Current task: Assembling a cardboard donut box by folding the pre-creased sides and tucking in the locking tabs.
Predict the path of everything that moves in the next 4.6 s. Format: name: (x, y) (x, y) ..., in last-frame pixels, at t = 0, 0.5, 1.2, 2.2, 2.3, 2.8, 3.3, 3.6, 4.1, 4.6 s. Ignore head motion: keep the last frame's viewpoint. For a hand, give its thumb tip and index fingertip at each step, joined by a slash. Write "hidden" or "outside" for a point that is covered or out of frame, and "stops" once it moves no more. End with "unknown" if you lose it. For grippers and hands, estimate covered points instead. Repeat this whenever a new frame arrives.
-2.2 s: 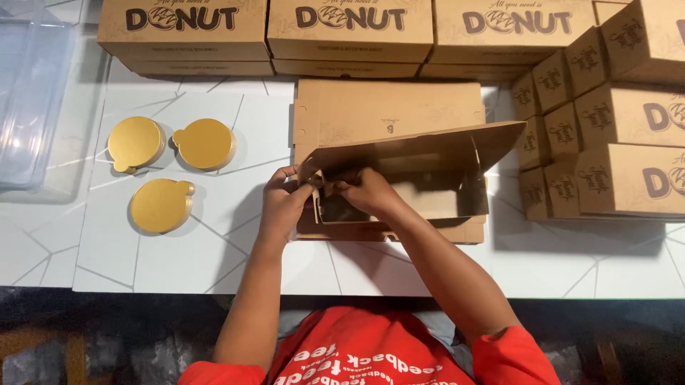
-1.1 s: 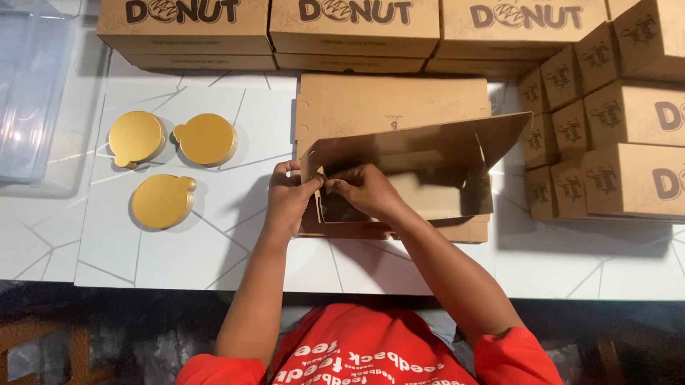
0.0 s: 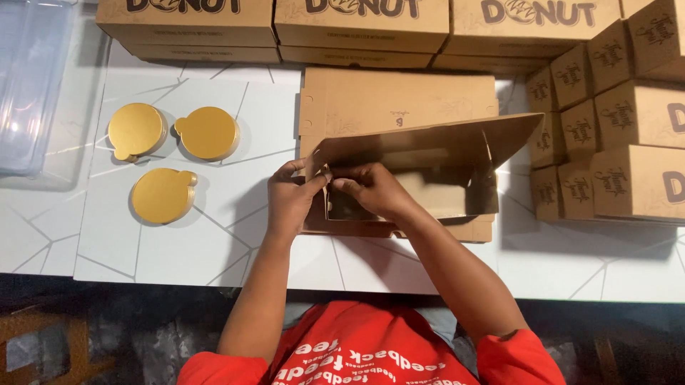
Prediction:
left hand: (334, 174)/(319, 161) (339, 179)/(314, 210) (328, 182)/(324, 201) (324, 182)/(320, 201) (324, 183)/(320, 203) (325, 183)/(317, 205) (329, 186)/(314, 212) (326, 192)/(315, 222) (320, 195)/(323, 211) (318, 196)/(325, 196)
right hand: (328, 180)/(327, 176) (338, 177)/(335, 175) (337, 173)/(332, 176) (339, 174)/(333, 174) (339, 174)/(332, 174) (337, 189)/(334, 182) (344, 187)/(337, 182) (339, 186)/(334, 177) stops

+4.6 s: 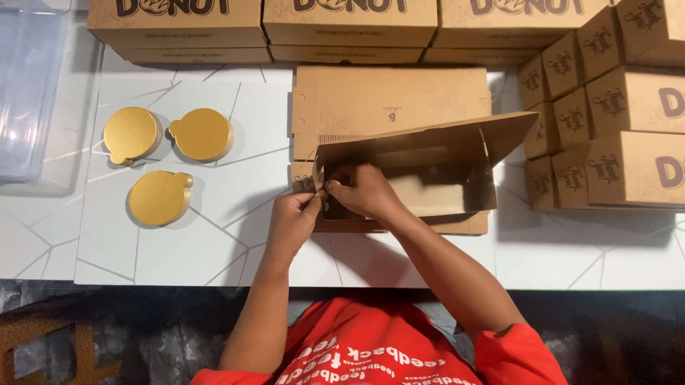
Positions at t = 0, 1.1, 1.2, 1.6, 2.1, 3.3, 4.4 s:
brown cardboard donut box with hinged lid: (408, 174) (408, 172) (408, 172) (409, 172) (396, 172) (388, 173) (386, 167)
left hand: (314, 194)/(321, 194) (321, 194)/(324, 216) (325, 191)/(317, 213) (323, 185)/(317, 199) (312, 179)/(303, 192) (350, 220)/(346, 215) (433, 198)/(427, 187)
right hand: (330, 183)/(330, 184) (336, 187)/(332, 188) (341, 192)/(331, 185) (343, 196)/(341, 190) (358, 224)/(377, 200) (433, 222)/(426, 208) (492, 149)/(482, 158)

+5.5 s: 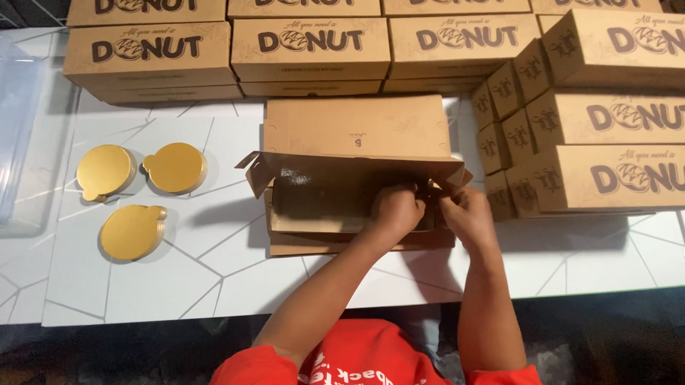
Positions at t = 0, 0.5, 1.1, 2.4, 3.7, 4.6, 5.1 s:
left hand: (417, 195)/(413, 201) (416, 200)/(411, 189) (415, 203)/(411, 188) (417, 197)/(414, 206) (422, 210)/(417, 221) (276, 203)/(265, 214) (281, 202)/(274, 212)
right hand: (443, 202)/(441, 205) (441, 201)/(440, 193) (434, 198)/(429, 185) (446, 189)/(440, 190) (440, 197)/(435, 191) (441, 209)/(445, 211) (443, 197)/(453, 200)

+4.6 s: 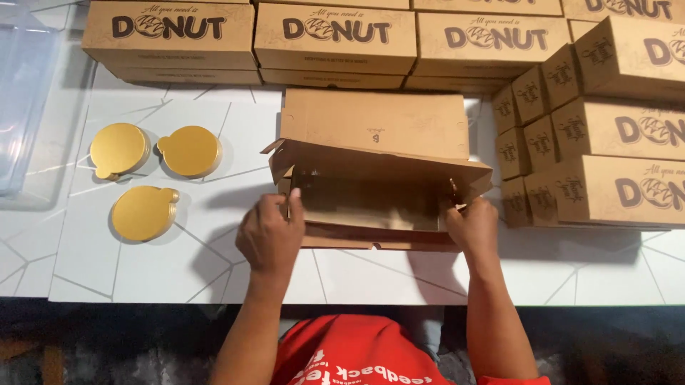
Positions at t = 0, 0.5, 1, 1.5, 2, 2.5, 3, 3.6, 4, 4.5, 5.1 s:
brown cardboard donut box with hinged lid: (375, 189) (377, 184) (376, 187) (380, 192) (380, 190) (380, 191) (374, 191) (381, 189) (377, 172) (379, 175) (380, 176)
left hand: (293, 192)/(280, 203) (294, 192)/(287, 202) (292, 189)/(288, 202) (307, 188)/(308, 176) (298, 197)/(298, 194) (293, 195)/(293, 191) (296, 197)/(281, 205) (299, 197)/(299, 198) (299, 183)/(298, 188) (305, 184)/(303, 183) (300, 188)/(301, 193)
right hand: (454, 211)/(458, 212) (457, 198)/(466, 202) (457, 201)/(462, 206) (458, 202)/(449, 182) (463, 204)/(456, 202) (469, 203)/(465, 203) (486, 195)/(504, 200) (318, 194)/(333, 200) (285, 172)/(313, 175) (302, 170)/(313, 181) (306, 177)/(312, 175)

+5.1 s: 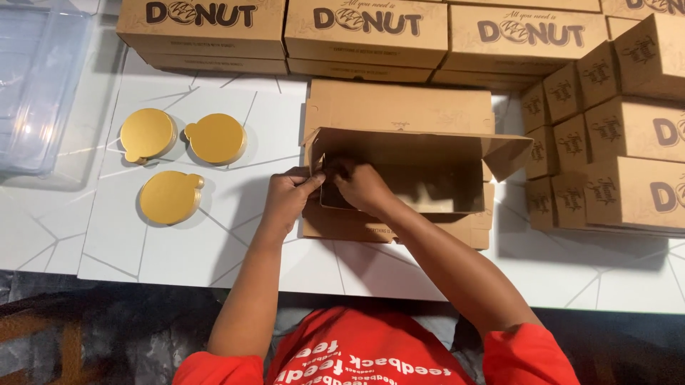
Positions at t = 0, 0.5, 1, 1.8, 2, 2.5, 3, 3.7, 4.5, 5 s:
left hand: (321, 181)/(322, 186) (319, 178)/(322, 188) (319, 179)/(323, 186) (320, 176)/(315, 200) (321, 177)/(314, 203) (312, 178)/(305, 202) (321, 189)/(317, 183) (321, 198)/(319, 213) (314, 190)/(300, 209) (370, 214)/(376, 211)
right hand: (330, 170)/(334, 168) (330, 172)/(334, 168) (330, 173)/(334, 165) (342, 174)/(348, 173) (339, 177)/(347, 178) (337, 189)/(329, 182) (329, 193)/(328, 185) (331, 193)/(326, 183) (410, 224)/(422, 216) (437, 208)/(431, 212)

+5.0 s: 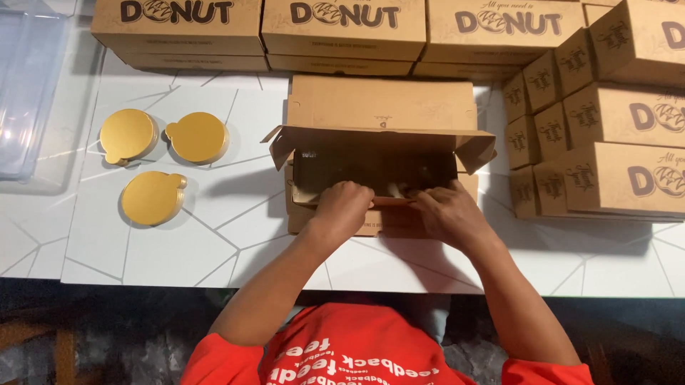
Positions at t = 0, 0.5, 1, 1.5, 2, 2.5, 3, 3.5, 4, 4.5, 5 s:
brown cardboard donut box with hinged lid: (376, 168) (374, 167) (374, 163) (372, 167) (371, 164) (371, 163) (372, 167) (372, 167) (380, 165) (373, 157) (350, 140)
left hand: (356, 209)/(363, 206) (411, 192)/(376, 202) (434, 196)/(435, 176) (444, 193)/(436, 182) (449, 189)/(434, 185) (446, 187)/(430, 187) (439, 195)/(439, 182) (441, 191)/(430, 183) (387, 202)/(404, 194) (293, 214)/(293, 161) (355, 225)/(327, 178)
right hand: (422, 201)/(416, 205) (457, 198)/(459, 184) (456, 193)/(454, 178) (451, 194)/(449, 189) (450, 189)/(451, 189) (444, 186)/(448, 194) (456, 172)/(449, 182) (453, 182)/(452, 184) (453, 184)/(458, 180) (444, 138)/(446, 134) (378, 177)/(373, 144)

